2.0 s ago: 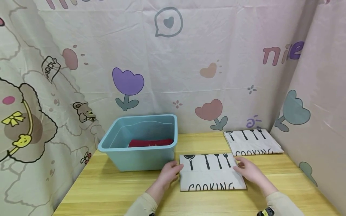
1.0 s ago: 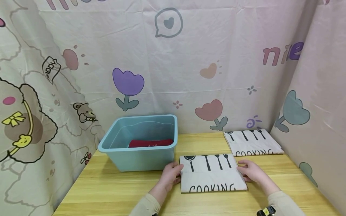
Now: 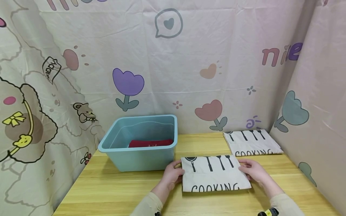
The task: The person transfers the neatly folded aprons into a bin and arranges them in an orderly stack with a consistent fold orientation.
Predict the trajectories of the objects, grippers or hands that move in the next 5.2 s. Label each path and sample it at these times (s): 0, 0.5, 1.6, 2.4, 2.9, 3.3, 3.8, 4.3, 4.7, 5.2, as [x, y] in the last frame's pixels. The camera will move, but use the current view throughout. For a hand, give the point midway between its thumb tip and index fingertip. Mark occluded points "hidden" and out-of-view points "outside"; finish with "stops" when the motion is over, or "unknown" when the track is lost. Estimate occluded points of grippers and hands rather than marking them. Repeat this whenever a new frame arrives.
folded white apron with COOKING print: [214, 173] [218, 168] [226, 156] [216, 147] [207, 142] [197, 139] [189, 136] [177, 133] [167, 128] [157, 125]
left hand: [179, 168] [182, 162] [188, 149] [178, 139] [168, 133] [159, 131] [149, 129] [138, 127] [127, 123] [119, 120]
right hand: [238, 166] [243, 161] [255, 149] [246, 139] [237, 133] [229, 130] [220, 128] [209, 124] [198, 119] [187, 117]

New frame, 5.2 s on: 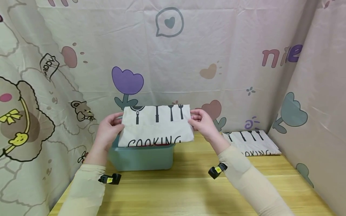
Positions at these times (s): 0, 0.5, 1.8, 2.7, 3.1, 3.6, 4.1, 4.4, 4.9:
folded white apron with COOKING print: [157, 125] [150, 123] [139, 127] [137, 131] [149, 143] stops
left hand: [118, 119] [112, 118] [106, 122] [106, 124] [105, 125] [110, 127] [117, 130] [122, 132] [129, 135]
right hand: [186, 117] [178, 115] [167, 119] [166, 123] [170, 121] [175, 123] [182, 128] [185, 130] [194, 135]

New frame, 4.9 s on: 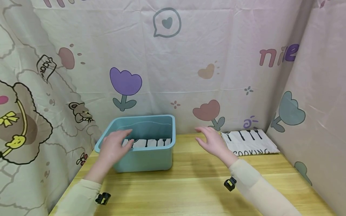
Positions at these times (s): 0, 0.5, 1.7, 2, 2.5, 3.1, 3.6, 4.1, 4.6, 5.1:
folded white apron with COOKING print: [249, 142] [249, 142] [249, 142] [250, 142] [247, 145] [238, 150] [227, 157] [219, 167] [214, 171] [213, 172]
left hand: [127, 136] [135, 140] [153, 149] [159, 149] [174, 151] [190, 156] [187, 158] [184, 163] [181, 165] [180, 165]
right hand: [193, 135] [209, 140] [234, 154] [234, 154] [232, 157] [222, 164] [211, 173] [200, 183] [194, 190] [197, 183]

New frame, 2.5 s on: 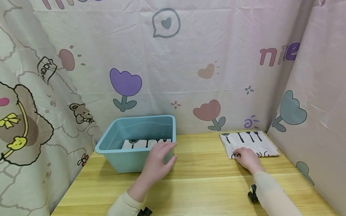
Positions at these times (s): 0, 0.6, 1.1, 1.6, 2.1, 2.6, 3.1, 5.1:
folded white apron with COOKING print: [248, 145] [239, 150] [228, 158] [219, 167] [214, 172] stops
left hand: [174, 152] [190, 156] [188, 159] [184, 163] [181, 165] [180, 166] [180, 165] [183, 168]
right hand: [233, 158] [223, 164] [212, 173] [200, 184] [195, 191] [197, 184] [220, 165] [236, 169]

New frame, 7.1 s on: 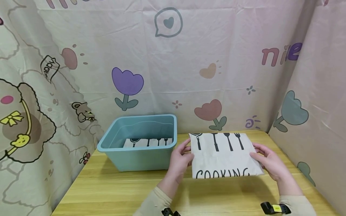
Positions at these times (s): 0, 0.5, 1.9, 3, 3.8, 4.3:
folded white apron with COOKING print: [224, 155] [218, 147] [188, 130] [161, 127] [146, 126] [142, 127]
left hand: [189, 147] [183, 137] [152, 122] [127, 118] [115, 119] [110, 121]
right hand: [248, 150] [245, 143] [215, 126] [186, 122] [170, 121] [165, 122]

